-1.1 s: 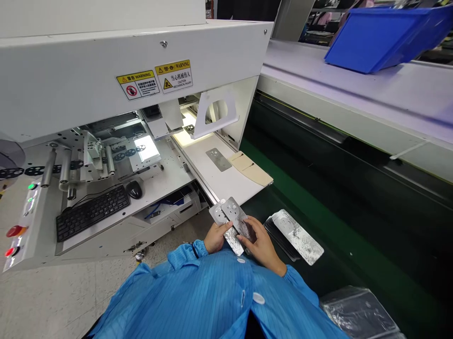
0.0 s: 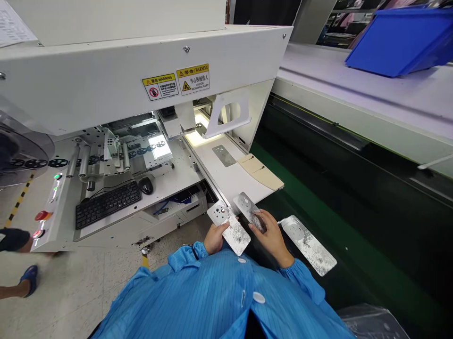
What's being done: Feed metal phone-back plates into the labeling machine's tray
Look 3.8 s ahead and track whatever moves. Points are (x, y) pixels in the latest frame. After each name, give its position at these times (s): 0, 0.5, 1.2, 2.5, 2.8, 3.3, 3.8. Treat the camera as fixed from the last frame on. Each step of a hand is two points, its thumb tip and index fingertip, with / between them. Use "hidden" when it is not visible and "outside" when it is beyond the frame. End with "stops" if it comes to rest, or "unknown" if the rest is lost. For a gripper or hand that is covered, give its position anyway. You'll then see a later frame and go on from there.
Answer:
metal phone-back plate: (249, 211) (248, 191) (245, 183) (227, 166) stops
left hand: (231, 222)/(234, 217) (228, 222)/(228, 211) (227, 220)/(226, 210) (223, 219)/(224, 210) (230, 221)/(231, 215) (234, 225)/(238, 223) (241, 232)/(245, 227)
right hand: (250, 223)/(254, 213) (249, 201)/(253, 192) (234, 199)/(241, 190) (237, 220)/(235, 213) (241, 232)/(241, 219) (244, 235)/(247, 223) (238, 247)/(243, 220)

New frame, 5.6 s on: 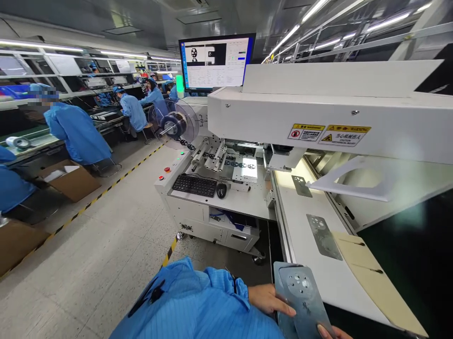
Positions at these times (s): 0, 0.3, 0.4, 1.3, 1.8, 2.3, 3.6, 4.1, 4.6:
metal phone-back plate: hidden hidden hidden (308, 291) (333, 298) (352, 291) (334, 219) (330, 218) (340, 237)
thin stack of metal phone-back plates: (301, 301) (297, 298) (296, 299) (292, 295) (289, 293) (290, 291) (274, 262) (271, 257) (276, 263)
left hand: (295, 315)/(309, 317) (287, 300)/(300, 305) (287, 301)/(299, 305) unknown

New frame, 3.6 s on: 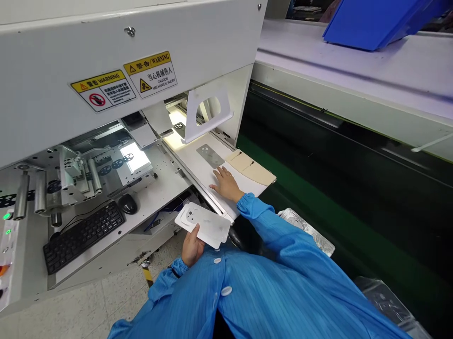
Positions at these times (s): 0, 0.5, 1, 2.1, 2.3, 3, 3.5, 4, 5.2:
metal phone-back plate: (212, 158) (212, 158) (221, 169) (222, 165) (219, 161) (203, 148) stops
metal phone-back plate: hidden hidden hidden hidden hidden hidden (239, 228) (241, 231) (240, 192)
thin stack of metal phone-back plates: (204, 225) (201, 222) (206, 223) (206, 222) (206, 222) (222, 225) (228, 237) (228, 239) (224, 234)
left hand: (198, 222)/(197, 214) (196, 220)/(194, 212) (201, 220)/(199, 212) (201, 220)/(199, 212) (201, 220)/(199, 211) (221, 224)/(219, 212) (235, 232)/(234, 220) (232, 236)/(233, 225) (224, 233)/(226, 223)
right hand: (209, 184)/(214, 170) (205, 178)/(212, 167) (217, 194)/(223, 180) (214, 187)/(223, 174) (213, 187)/(222, 174) (240, 228)/(239, 217) (241, 248)/(244, 222) (243, 251)/(244, 227) (243, 205)/(245, 191)

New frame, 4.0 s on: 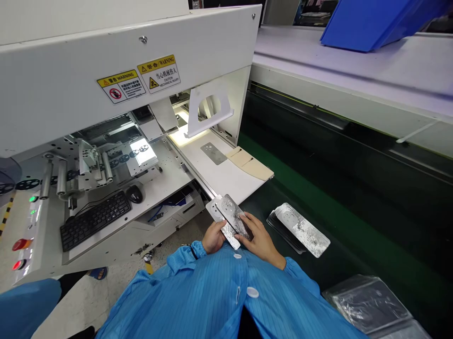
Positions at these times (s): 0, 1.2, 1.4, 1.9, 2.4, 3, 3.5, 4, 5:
metal phone-back plate: (234, 216) (237, 183) (236, 178) (232, 174) (233, 173) stops
thin stack of metal phone-back plates: (223, 224) (219, 219) (216, 218) (215, 216) (214, 216) (214, 217) (218, 217) (234, 220) (299, 223)
left hand: (226, 220)/(229, 212) (219, 217)/(222, 211) (215, 216)/(218, 208) (215, 214)/(217, 206) (214, 214)/(217, 206) (214, 214)/(216, 206) (218, 214)/(220, 209) (235, 223)/(241, 216) (249, 230)/(249, 218)
right hand: (236, 235)/(238, 215) (240, 196)/(242, 184) (236, 191)/(240, 179) (225, 195)/(230, 184) (226, 193)/(231, 182) (225, 194)/(230, 182) (228, 224)/(230, 215) (236, 238)/(240, 219) (304, 240)/(307, 226)

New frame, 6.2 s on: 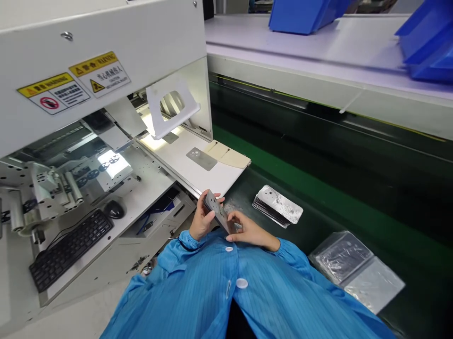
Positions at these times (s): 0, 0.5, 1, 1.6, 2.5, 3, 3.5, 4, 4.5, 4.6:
metal phone-back plate: hidden hidden hidden hidden (213, 213) (212, 209) (223, 187) (216, 173) stops
stack of metal phone-back plates: (219, 213) (211, 212) (208, 214) (208, 218) (208, 221) (207, 222) (205, 219) (200, 216) stops
left hand: (213, 211)/(208, 191) (203, 211)/(199, 188) (209, 218)/(211, 200) (211, 221)/(215, 203) (214, 219)/(213, 206) (217, 218)/(215, 204) (211, 216)/(213, 206) (205, 213)/(206, 203) stops
right hand: (227, 240)/(230, 223) (221, 240)/(223, 221) (220, 239)/(221, 222) (220, 228)/(221, 217) (225, 218)/(227, 215) (219, 227)/(219, 208) (228, 198)/(227, 187) (222, 184)/(221, 173) stops

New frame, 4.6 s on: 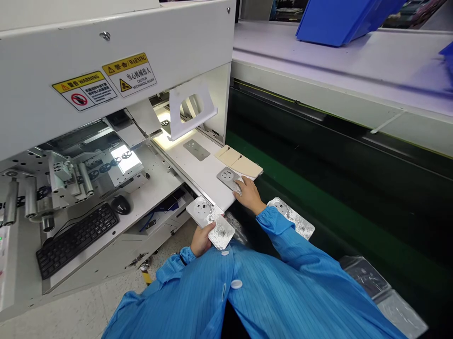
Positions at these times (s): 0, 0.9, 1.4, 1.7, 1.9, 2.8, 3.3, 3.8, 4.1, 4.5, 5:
metal phone-back plate: (231, 180) (227, 177) (225, 174) (223, 173) (222, 171) (221, 171) (221, 171) (215, 167) (214, 166) (212, 163) (212, 163)
stack of metal phone-back plates: (211, 222) (210, 223) (209, 223) (208, 223) (208, 224) (220, 227) (222, 230) (208, 228) (207, 224) (208, 223) (213, 221)
left hand: (218, 221)/(219, 209) (218, 221)/(217, 208) (216, 222)/(216, 210) (215, 223)/(216, 210) (215, 223)/(215, 210) (222, 226)/(221, 218) (224, 229)/(223, 219) (209, 226)/(208, 216) (207, 222)/(208, 212) (208, 220)/(208, 211) (219, 219)/(217, 208)
right hand: (235, 192)/(235, 180) (223, 197)/(225, 185) unknown

